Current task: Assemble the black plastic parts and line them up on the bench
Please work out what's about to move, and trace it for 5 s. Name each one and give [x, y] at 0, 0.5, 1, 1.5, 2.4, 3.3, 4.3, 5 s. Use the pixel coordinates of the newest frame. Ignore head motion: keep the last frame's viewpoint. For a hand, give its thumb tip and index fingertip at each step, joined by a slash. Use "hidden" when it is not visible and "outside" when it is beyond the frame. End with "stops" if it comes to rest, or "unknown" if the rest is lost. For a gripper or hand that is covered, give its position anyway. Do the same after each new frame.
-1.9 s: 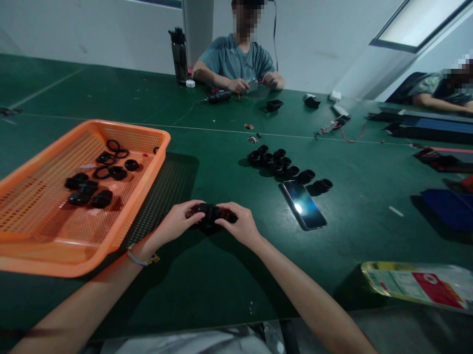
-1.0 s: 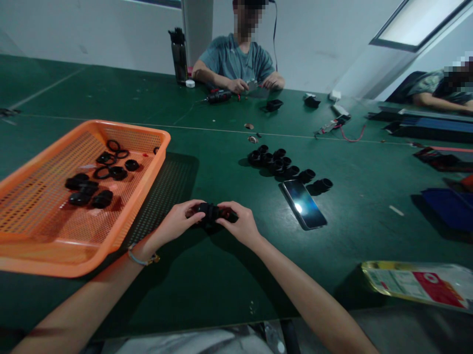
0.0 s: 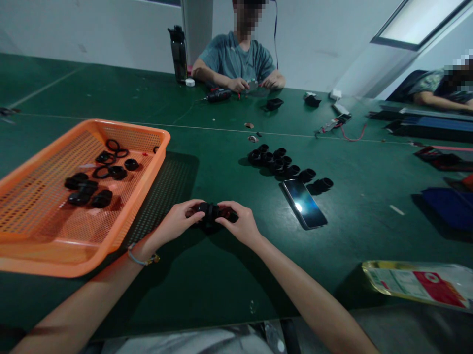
left hand: [205, 214]/[208, 207] [205, 214]/[208, 207] [204, 214]/[207, 207] [205, 214]/[207, 208] [204, 214]/[208, 207] [208, 220]/[206, 213] [209, 225]/[208, 215] [211, 227]/[208, 214]
right hand: [216, 219]/[215, 208] [216, 219]/[215, 208] [216, 220]/[214, 208] [218, 219]/[214, 207] [215, 219]/[212, 208] [212, 226]/[211, 207] stops

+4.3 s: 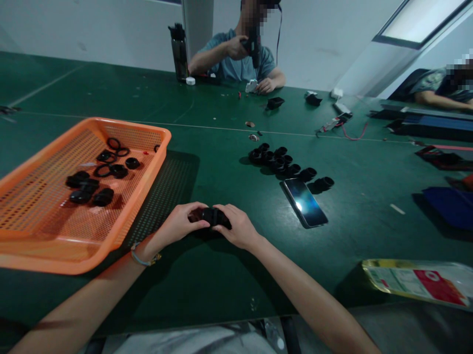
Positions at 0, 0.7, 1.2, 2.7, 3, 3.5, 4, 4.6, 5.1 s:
left hand: [210, 223]/[209, 213] [212, 226]/[209, 213] [211, 222]/[211, 218] [214, 226]/[213, 213] [213, 230]/[213, 212] [212, 228]/[213, 209] [212, 223]/[210, 222] [212, 224]/[207, 223] [212, 223]/[208, 220]

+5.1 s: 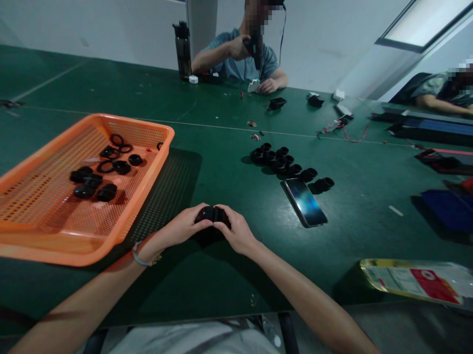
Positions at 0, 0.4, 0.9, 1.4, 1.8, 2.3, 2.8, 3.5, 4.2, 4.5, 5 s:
left hand: [213, 221]/[210, 217] [215, 210]/[217, 217] [210, 204]/[214, 224] [210, 206]/[218, 220] [212, 206]/[218, 220] [209, 204]/[217, 221] [209, 206]/[218, 218] [213, 208]/[219, 216] [211, 205]/[217, 224] [209, 206]/[217, 219] [211, 208]/[217, 215]
right hand: [214, 221]/[212, 210] [227, 205]/[220, 212] [229, 210]/[221, 213] [230, 208]/[223, 214] [231, 208]/[223, 214] [226, 213]/[219, 213] [228, 210]/[221, 214] stops

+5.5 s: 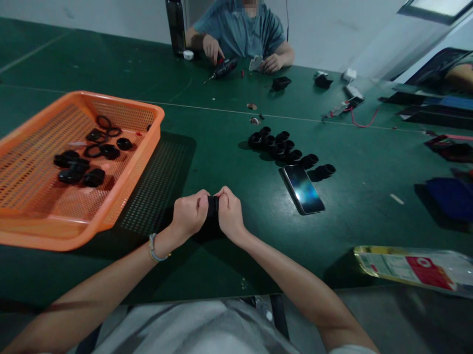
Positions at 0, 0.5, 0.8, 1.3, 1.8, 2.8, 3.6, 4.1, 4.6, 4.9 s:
left hand: [205, 196]/[211, 204] [205, 190]/[208, 213] [202, 192]/[209, 212] [203, 196]/[210, 206] [207, 194]/[210, 206] [203, 195]/[213, 209] [206, 196]/[214, 205] [207, 188]/[212, 211] [204, 193]/[211, 208] [206, 194]/[211, 205]
right hand: [224, 194]/[217, 201] [216, 204]/[212, 204] [219, 200]/[211, 202] [223, 195]/[214, 201] [224, 195]/[215, 200] [224, 200]/[215, 203] [224, 194]/[218, 201] [220, 201]/[213, 202] [222, 196]/[215, 201] [224, 195]/[216, 202]

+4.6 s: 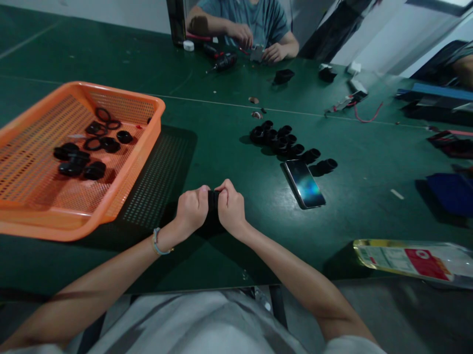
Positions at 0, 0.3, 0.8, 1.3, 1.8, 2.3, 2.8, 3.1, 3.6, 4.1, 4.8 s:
black plastic cylindrical assembly: [213, 201] [215, 201] [214, 198] [212, 202] [216, 201] [212, 200] [212, 201] [214, 199] [214, 199] [214, 181] [267, 154]
left hand: [206, 187]/[212, 201] [207, 188]/[212, 199] [207, 182]/[214, 199] [204, 187]/[214, 200] [210, 193]/[211, 200] [207, 182]/[217, 199] [204, 186]/[211, 201] [208, 190]/[211, 198] [209, 192]/[210, 198] [204, 182]/[206, 175] [204, 189]/[205, 176]
right hand: [224, 190]/[217, 195] [225, 189]/[218, 196] [225, 188]/[217, 193] [222, 193]/[215, 198] [224, 190]/[219, 197] [224, 191]/[218, 195] [221, 190]/[216, 196] [222, 188]/[217, 196] [221, 188]/[216, 196] [212, 184]/[213, 177] [261, 155]/[268, 147]

